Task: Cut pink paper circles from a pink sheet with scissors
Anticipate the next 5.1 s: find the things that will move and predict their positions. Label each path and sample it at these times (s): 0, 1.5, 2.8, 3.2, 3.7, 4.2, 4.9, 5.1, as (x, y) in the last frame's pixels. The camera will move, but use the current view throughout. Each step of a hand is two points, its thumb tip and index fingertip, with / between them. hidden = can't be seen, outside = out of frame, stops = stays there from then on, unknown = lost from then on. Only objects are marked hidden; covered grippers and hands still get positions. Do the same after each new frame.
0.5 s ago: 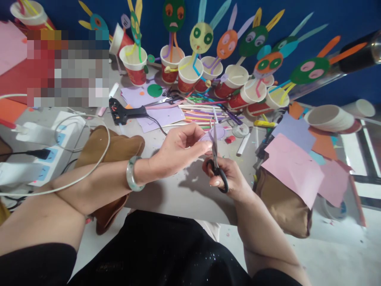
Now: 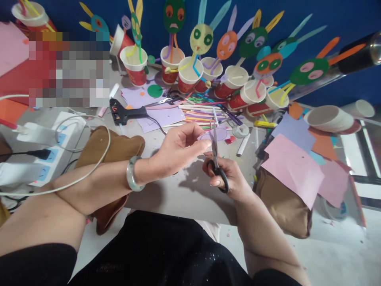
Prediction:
black-handled scissors: (215, 159) (220, 152) stops
small lilac paper piece: (212, 136) (218, 129) (226, 126) (224, 126) (224, 128) (226, 131) stops
left hand: (212, 141)/(203, 145) (225, 153)/(208, 131) (234, 128)/(218, 129) (225, 127)/(216, 129) (227, 130)/(215, 132) (223, 133)/(214, 134) stops
right hand: (212, 183)/(216, 177) (214, 167)/(212, 168) (218, 163)/(212, 164) (217, 167)/(208, 165) (217, 169)/(208, 165) (215, 165)/(208, 163) (217, 167)/(210, 164) (217, 166)/(211, 165)

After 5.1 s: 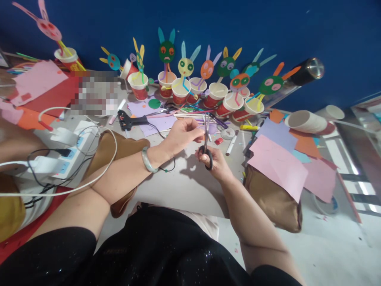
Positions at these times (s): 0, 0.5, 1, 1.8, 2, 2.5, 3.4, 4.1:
black-handled scissors: (206, 147) (205, 147) (208, 169) (228, 138) (228, 136) (237, 138) (208, 148) (208, 149)
small lilac paper piece: (206, 130) (205, 129) (210, 151) (206, 148) (206, 145) (211, 140) (207, 132) (206, 132)
left hand: (205, 130)/(197, 131) (205, 130)/(196, 130) (209, 152)/(205, 154) (209, 154)/(204, 151) (209, 146)/(203, 146) (216, 142)/(207, 142) (211, 131)/(200, 137) (209, 131)/(200, 135)
right hand: (200, 155)/(200, 160) (198, 154)/(201, 161) (206, 170)/(202, 185) (207, 146)/(213, 150) (207, 143)/(210, 147) (213, 139)/(214, 146) (200, 158)/(199, 158) (200, 158)/(199, 159)

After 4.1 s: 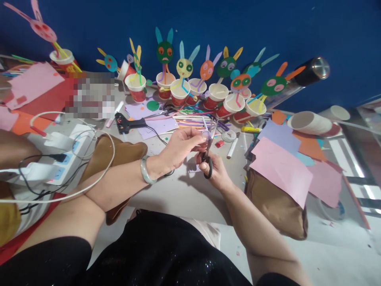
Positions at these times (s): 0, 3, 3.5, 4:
black-handled scissors: (208, 154) hidden hidden (271, 151)

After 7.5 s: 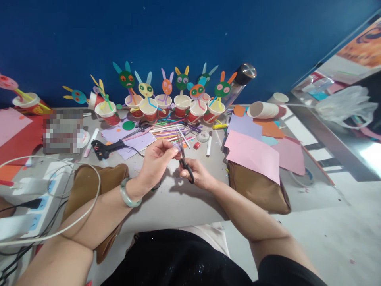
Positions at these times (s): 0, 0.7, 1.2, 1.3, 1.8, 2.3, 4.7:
small lilac paper piece: (177, 147) (176, 147) (176, 147) (176, 147) (175, 146) (174, 144) (169, 140)
left hand: (178, 147)/(172, 149) (178, 147)/(172, 148) (177, 146)/(171, 148) (177, 146)/(171, 147) (177, 145)/(172, 147) (178, 146)/(174, 148) (171, 138)/(166, 142)

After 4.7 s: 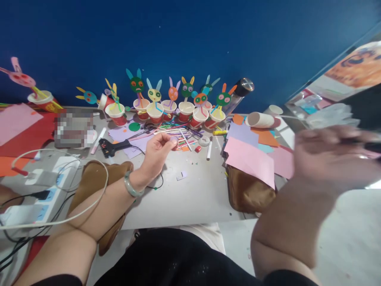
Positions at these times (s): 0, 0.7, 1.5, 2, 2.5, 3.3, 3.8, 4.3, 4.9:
small lilac paper piece: (175, 141) (169, 135) (169, 135) (171, 139) (178, 146) (180, 148) stops
left hand: (177, 139)/(172, 142) (171, 133)/(166, 139) (172, 135)/(167, 139) (174, 137)/(169, 141) (179, 147)/(175, 148) (182, 150)/(177, 152) stops

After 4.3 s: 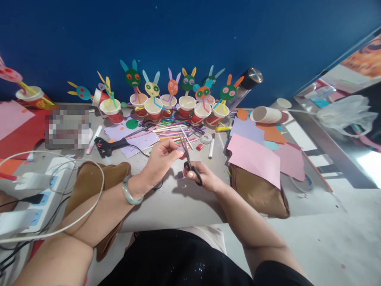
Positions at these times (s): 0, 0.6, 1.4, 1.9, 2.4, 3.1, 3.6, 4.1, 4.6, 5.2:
black-handled scissors: (189, 161) (190, 162) (190, 162) (191, 163) (190, 161) (212, 147) (212, 149) (205, 151) (183, 166) (187, 165)
small lilac paper piece: (181, 149) (181, 150) (181, 150) (181, 149) (180, 148) (187, 154) (190, 158) (188, 160) (173, 161) (170, 163)
left hand: (184, 151)/(178, 153) (183, 151)/(178, 153) (183, 151)/(177, 152) (183, 151)/(176, 152) (182, 148)/(178, 150) (185, 154)/(188, 154) (187, 156)/(189, 156) (194, 161)/(185, 161) (175, 164)/(175, 164) (169, 162)/(170, 162)
right hand: (186, 173)/(191, 175) (187, 175)/(192, 176) (187, 175)/(194, 177) (187, 175)/(195, 176) (185, 174)/(193, 175) (196, 150)/(191, 157) (192, 158)/(193, 162) (187, 160)/(189, 161) (186, 171)/(186, 170) (189, 172)/(189, 171)

